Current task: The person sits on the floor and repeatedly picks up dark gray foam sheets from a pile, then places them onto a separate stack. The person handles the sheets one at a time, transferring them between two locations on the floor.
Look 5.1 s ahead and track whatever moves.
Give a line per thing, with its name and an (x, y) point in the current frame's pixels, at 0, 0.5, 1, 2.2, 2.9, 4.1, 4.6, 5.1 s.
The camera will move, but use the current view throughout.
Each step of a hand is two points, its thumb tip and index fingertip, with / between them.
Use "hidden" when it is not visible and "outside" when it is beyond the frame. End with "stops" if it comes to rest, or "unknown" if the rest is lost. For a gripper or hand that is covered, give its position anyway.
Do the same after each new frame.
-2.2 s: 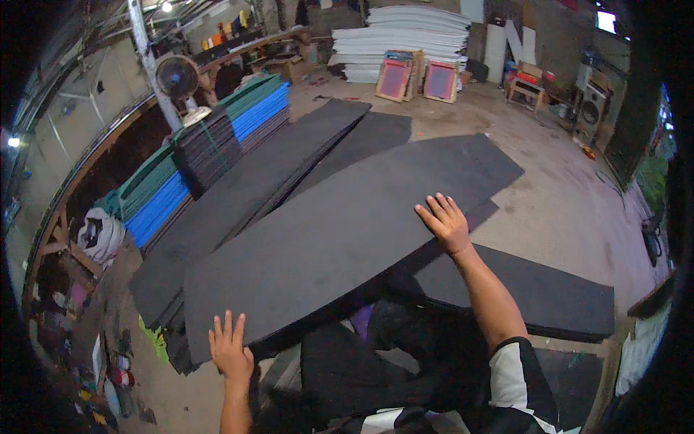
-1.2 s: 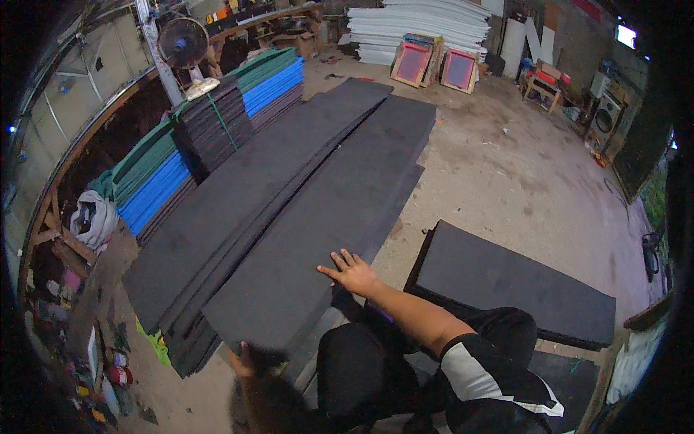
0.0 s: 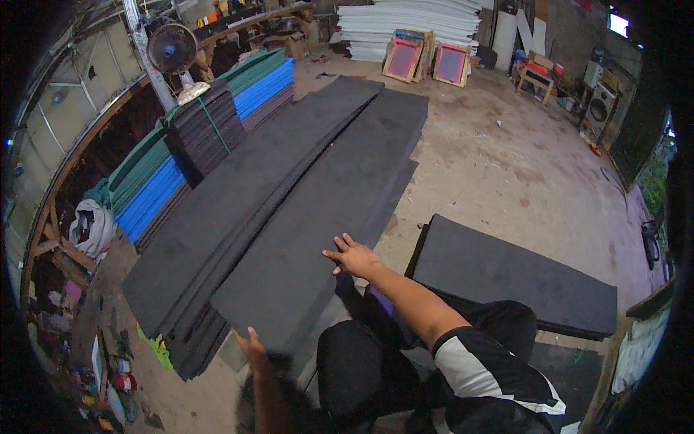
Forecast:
dark gray foam sheet: (329, 204) (351, 201) (351, 201) (351, 201) (351, 201) hidden hidden hidden
dark gray foam sheet: (518, 273) (518, 273) (518, 273) (480, 252) (337, 235) (328, 205) stops
left hand: (250, 327)/(231, 324) (350, 296)/(332, 269) (457, 301)/(462, 275) (415, 271)/(442, 245) (257, 372)/(244, 342) (243, 336)/(228, 330) (249, 329)/(233, 323) (249, 328)/(232, 324)
right hand: (336, 274)/(324, 252) (366, 284)/(364, 254) (498, 298)/(509, 274) (539, 311)/(544, 290) (433, 213)/(421, 204) (350, 256)/(348, 236) (335, 255)/(353, 233) (330, 252)/(349, 231)

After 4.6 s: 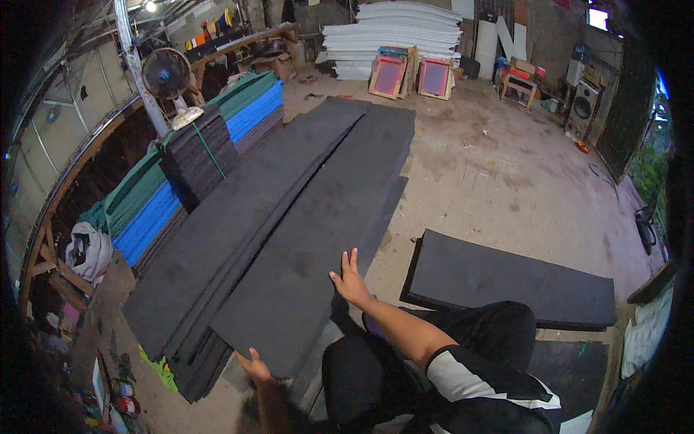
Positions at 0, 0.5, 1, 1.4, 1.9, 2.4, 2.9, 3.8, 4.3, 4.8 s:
dark gray foam sheet: (518, 279) (518, 279) (518, 279) (518, 279) (518, 279) (519, 286) (508, 277) (362, 233) (314, 232) (312, 234)
left hand: (251, 350)/(235, 346) (251, 349)/(234, 347) (273, 325)/(241, 309) (421, 294)/(416, 264) (444, 311)/(445, 286) (453, 310)/(459, 287) (451, 276)/(465, 259) (265, 366)/(265, 335) (300, 346)/(290, 325) (253, 366)/(217, 364)
right hand: (331, 273)/(347, 252) (326, 271)/(343, 250) (339, 282)/(347, 257) (428, 274)/(433, 244) (491, 317)/(500, 292) (498, 314)/(499, 299) (529, 311)/(531, 296) (473, 215)/(468, 204) (344, 275)/(327, 263) (329, 303)/(319, 281)

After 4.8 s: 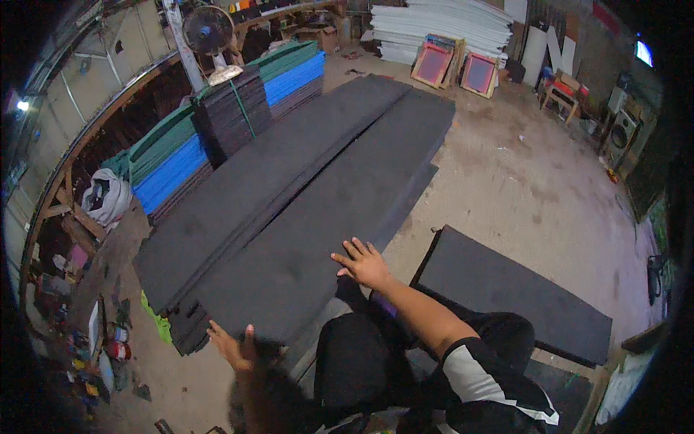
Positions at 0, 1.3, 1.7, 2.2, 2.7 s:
left hand: (251, 328)/(216, 320) (253, 318)/(231, 309) (253, 314)/(235, 307) (269, 294)/(240, 280) (456, 268)/(456, 243)
right hand: (339, 277)/(333, 254) (351, 252)/(347, 233) (350, 250)/(346, 233) (348, 256)/(345, 230) (459, 268)/(463, 238)

